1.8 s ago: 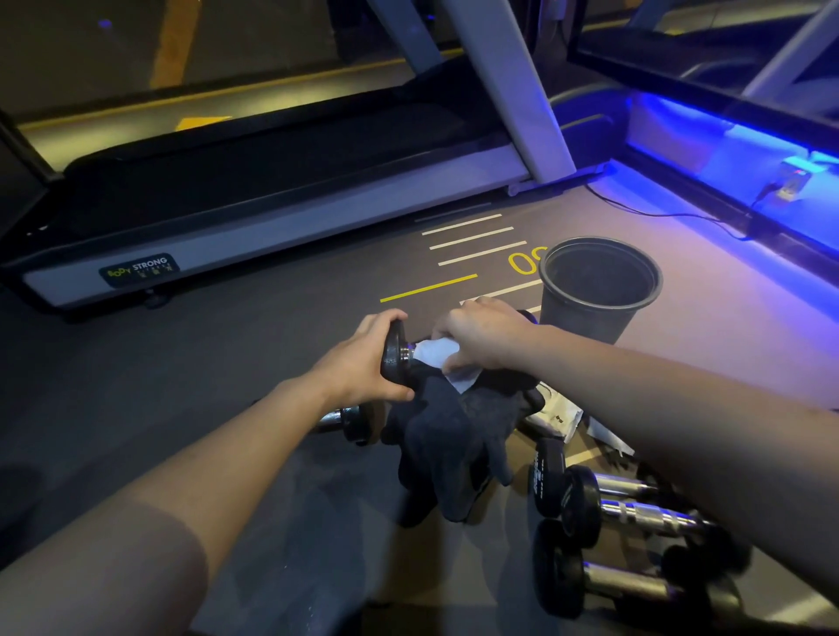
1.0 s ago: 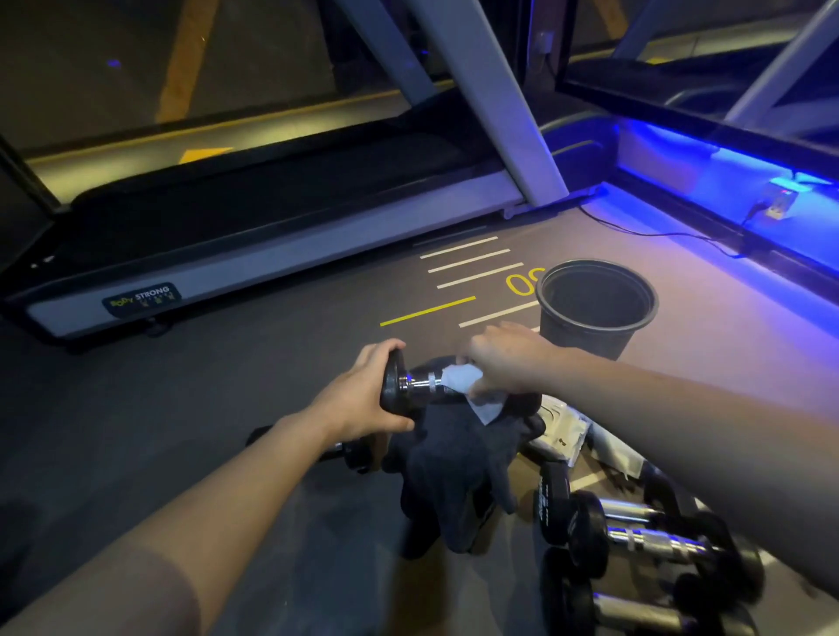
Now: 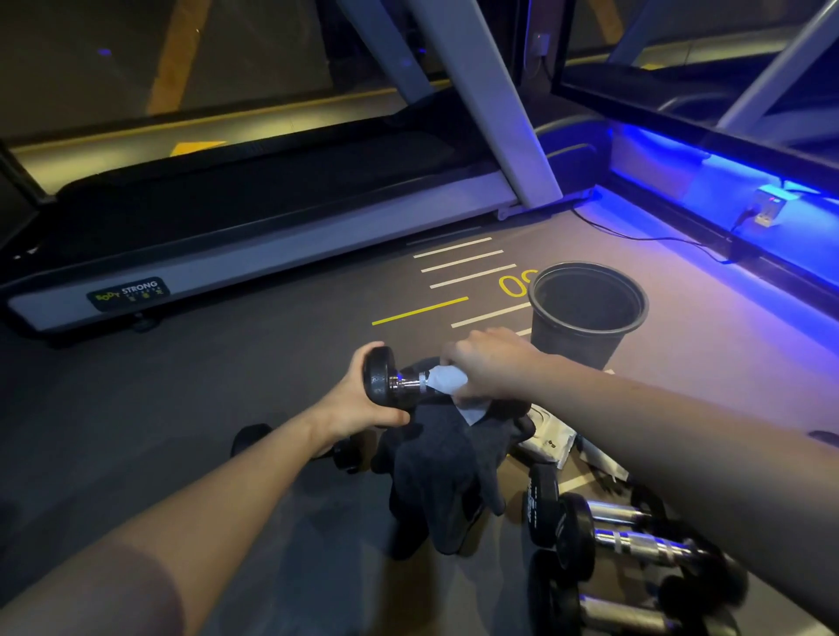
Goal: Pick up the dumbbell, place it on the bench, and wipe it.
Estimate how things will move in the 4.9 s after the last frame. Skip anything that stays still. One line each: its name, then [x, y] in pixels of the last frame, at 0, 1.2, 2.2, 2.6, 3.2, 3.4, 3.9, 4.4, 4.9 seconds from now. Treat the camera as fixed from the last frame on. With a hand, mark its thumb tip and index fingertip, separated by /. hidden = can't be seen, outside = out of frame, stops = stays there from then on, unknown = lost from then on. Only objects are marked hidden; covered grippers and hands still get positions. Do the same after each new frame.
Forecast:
black dumbbell with ringed chrome handle: [440, 380] [425, 358] [424, 358] [429, 364] [425, 366] [430, 366] [426, 365] stops
white wet wipe: [456, 388] [437, 373] [415, 365] [445, 378] [431, 371] [419, 356] [440, 377] [418, 366] [422, 368]
left hand: [405, 423]/[390, 346] [410, 334]/[377, 273] [401, 322]/[380, 274] [398, 331]/[385, 276] [394, 342]/[388, 283] [395, 342]/[390, 282] [393, 331]/[385, 281] stops
right hand: [454, 392]/[445, 359] [427, 383]/[431, 349] [390, 368]/[401, 337] [430, 385]/[432, 361] [410, 372]/[429, 365] [396, 359]/[402, 357] [419, 388]/[441, 369] [397, 375]/[417, 340] [397, 386]/[419, 341]

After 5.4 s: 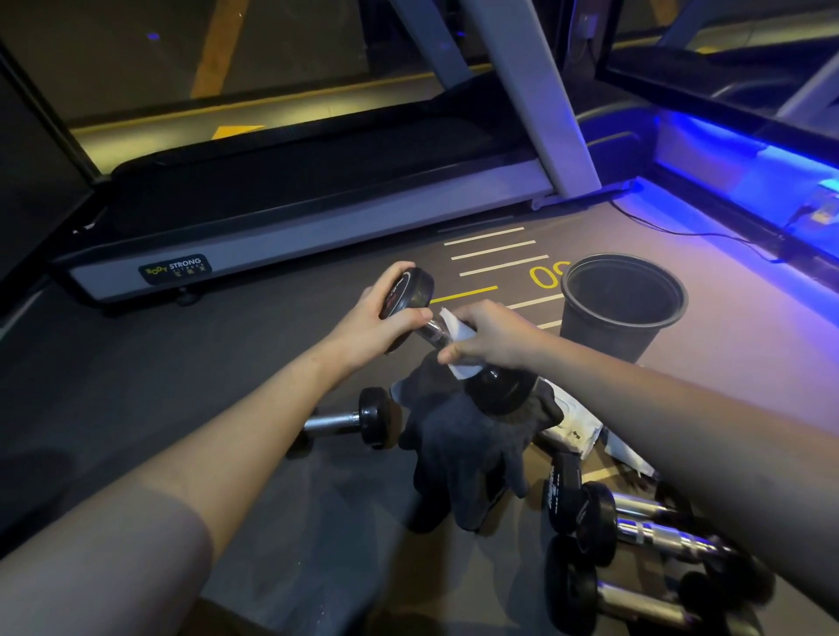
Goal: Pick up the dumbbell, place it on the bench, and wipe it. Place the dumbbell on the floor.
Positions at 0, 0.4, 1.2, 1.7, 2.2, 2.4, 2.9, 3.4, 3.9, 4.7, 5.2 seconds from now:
black dumbbell with ringed chrome handle: [455, 346] [460, 346] [461, 343] [446, 339] [435, 347] [432, 348] [437, 348] [600, 380] [768, 490] outside [822, 454]
white wet wipe: [459, 344] [454, 337] [466, 359] [527, 330] [519, 333] [512, 332] [518, 334] [680, 342] outside outside outside
left hand: [429, 308]/[421, 263] [432, 313]/[425, 263] [428, 309]/[420, 264] [426, 309]/[413, 268] [399, 322]/[383, 292] [389, 327]/[378, 302] [386, 330]/[377, 300] [519, 381]/[494, 314] [642, 472]/[601, 395] [748, 478]/[721, 400] [713, 448]/[719, 400]
right hand: [437, 358]/[453, 345] [430, 362]/[458, 346] [471, 377]/[472, 344] [536, 324]/[538, 319] [512, 329]/[488, 344] [484, 343]/[487, 340] [484, 375]/[494, 339] [646, 393]/[648, 330] [799, 511]/[798, 454] outside outside

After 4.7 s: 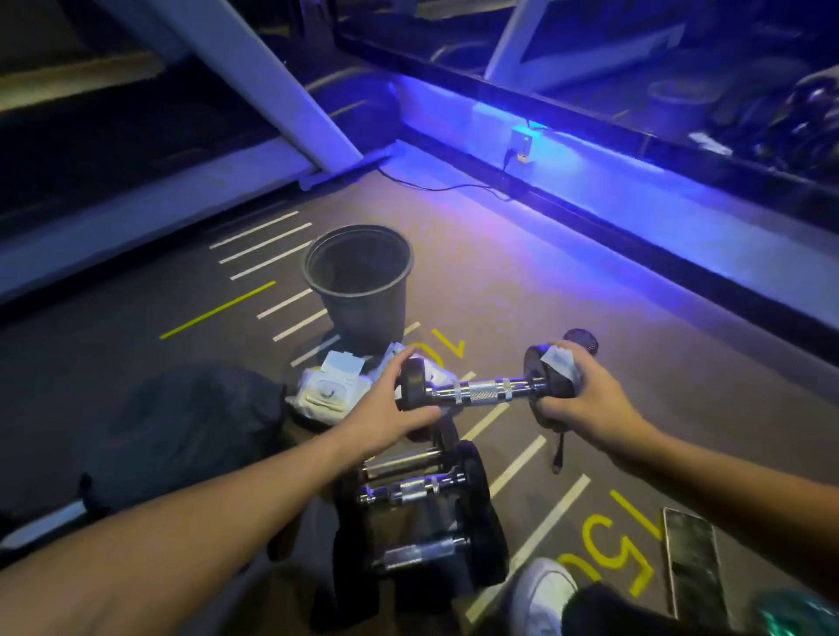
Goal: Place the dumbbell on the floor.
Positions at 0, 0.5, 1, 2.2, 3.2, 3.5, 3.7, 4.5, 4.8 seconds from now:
black dumbbell with ringed chrome handle: [484, 392] [489, 370] [543, 398] [535, 445] [478, 464] hidden hidden hidden hidden
black dumbbell with straight steel handle: [42, 527] [42, 527] [42, 527] [42, 527] [42, 527] [42, 527] [42, 527] [28, 525] [62, 518]
white wet wipe: [561, 363] [551, 367] [594, 421] [584, 479] [276, 286] outside outside [61, 481] [93, 474]
left hand: [440, 415]/[417, 349] [440, 389]/[440, 342] [489, 403]/[511, 369] [489, 434]/[510, 400] [195, 347]/[186, 262] outside outside outside [2, 559]/outside
right hand: [544, 412]/[540, 360] [534, 404]/[535, 362] [563, 437]/[589, 404] [551, 488]/[586, 461] [266, 318]/[255, 248] outside outside [34, 512]/[53, 470] [71, 508]/[88, 461]

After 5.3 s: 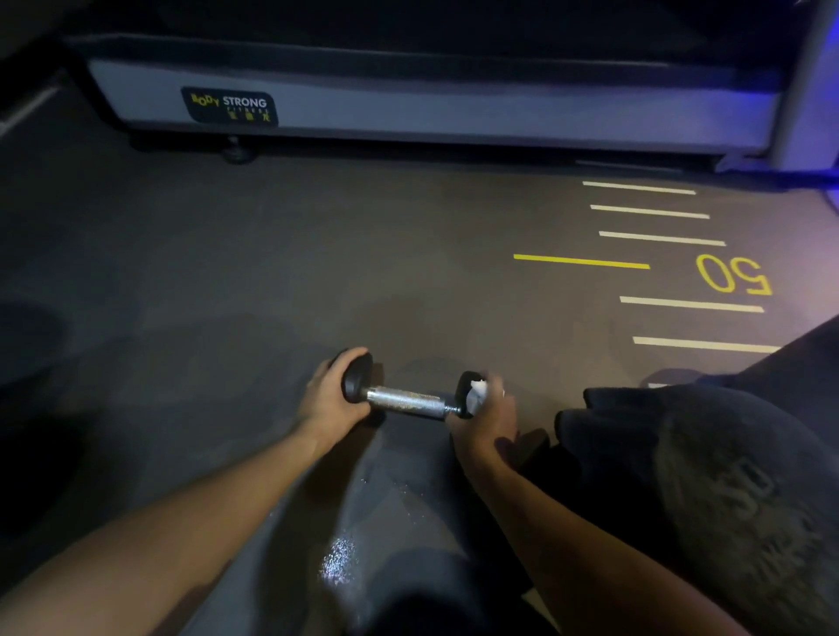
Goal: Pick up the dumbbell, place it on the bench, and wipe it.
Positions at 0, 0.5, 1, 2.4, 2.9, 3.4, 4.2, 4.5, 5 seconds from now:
black dumbbell with straight steel handle: [410, 401] [386, 419] [744, 413] outside outside outside outside outside outside
white wet wipe: [476, 396] [474, 420] outside outside outside outside outside outside outside
left hand: [364, 412]/[365, 356] [324, 422]/[334, 346] [510, 334]/[559, 116] [760, 535]/[703, 331] outside/[794, 281] outside/[788, 252] outside outside outside
right hand: [455, 417]/[467, 393] [439, 436]/[474, 393] [798, 415]/outside outside outside outside outside outside outside

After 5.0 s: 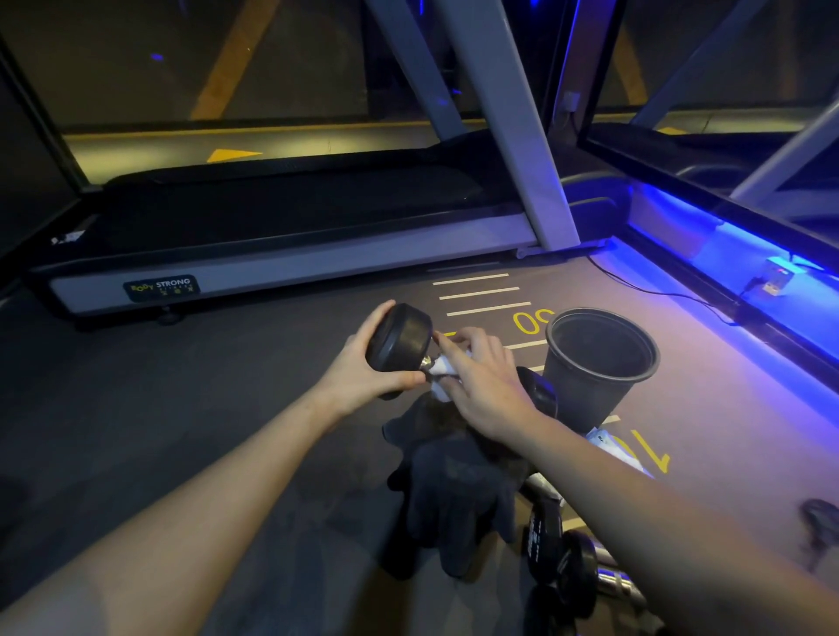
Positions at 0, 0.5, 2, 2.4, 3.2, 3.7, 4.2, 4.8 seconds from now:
right hand: [443, 374]/[437, 330] [450, 361]/[456, 351] [426, 373]/[428, 373] [427, 375]/[446, 373] [416, 383]/[432, 376] [419, 383]/[428, 377] [412, 392]/[425, 380] [403, 399]/[420, 361]

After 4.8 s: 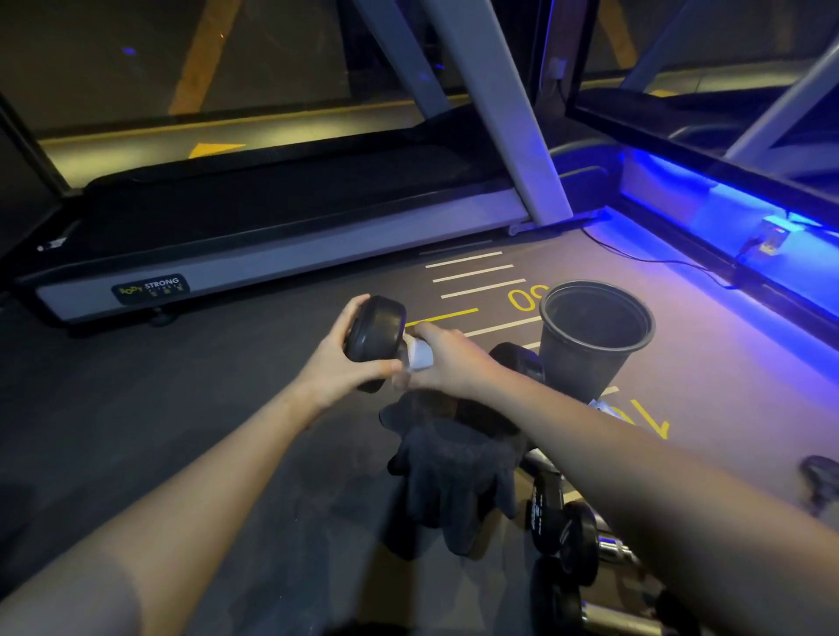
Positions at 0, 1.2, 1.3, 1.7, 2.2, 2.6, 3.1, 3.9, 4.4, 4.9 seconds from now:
black dumbbell with straight steel handle: [440, 363] [446, 367] [447, 368] [451, 363] [455, 368] [455, 367] [453, 362] [457, 363] stops
white wet wipe: [418, 354] [460, 375] [460, 375] [441, 356] [460, 374] [469, 378] [458, 365] [466, 369] stops
left hand: [400, 368]/[381, 299] [406, 370]/[386, 295] [406, 370]/[387, 294] [418, 367]/[392, 285] [423, 370]/[395, 283] [418, 368]/[394, 285] [414, 360]/[393, 285] [425, 360]/[400, 278] [432, 357]/[406, 272] [431, 358]/[411, 274]
right hand: [394, 383]/[409, 344] [460, 391]/[470, 373] [461, 391]/[473, 372] [416, 370]/[439, 355] [457, 392]/[478, 377] [471, 398]/[471, 377] [467, 367]/[468, 353] [463, 385]/[477, 372] [460, 386]/[485, 372] [461, 384]/[478, 374]

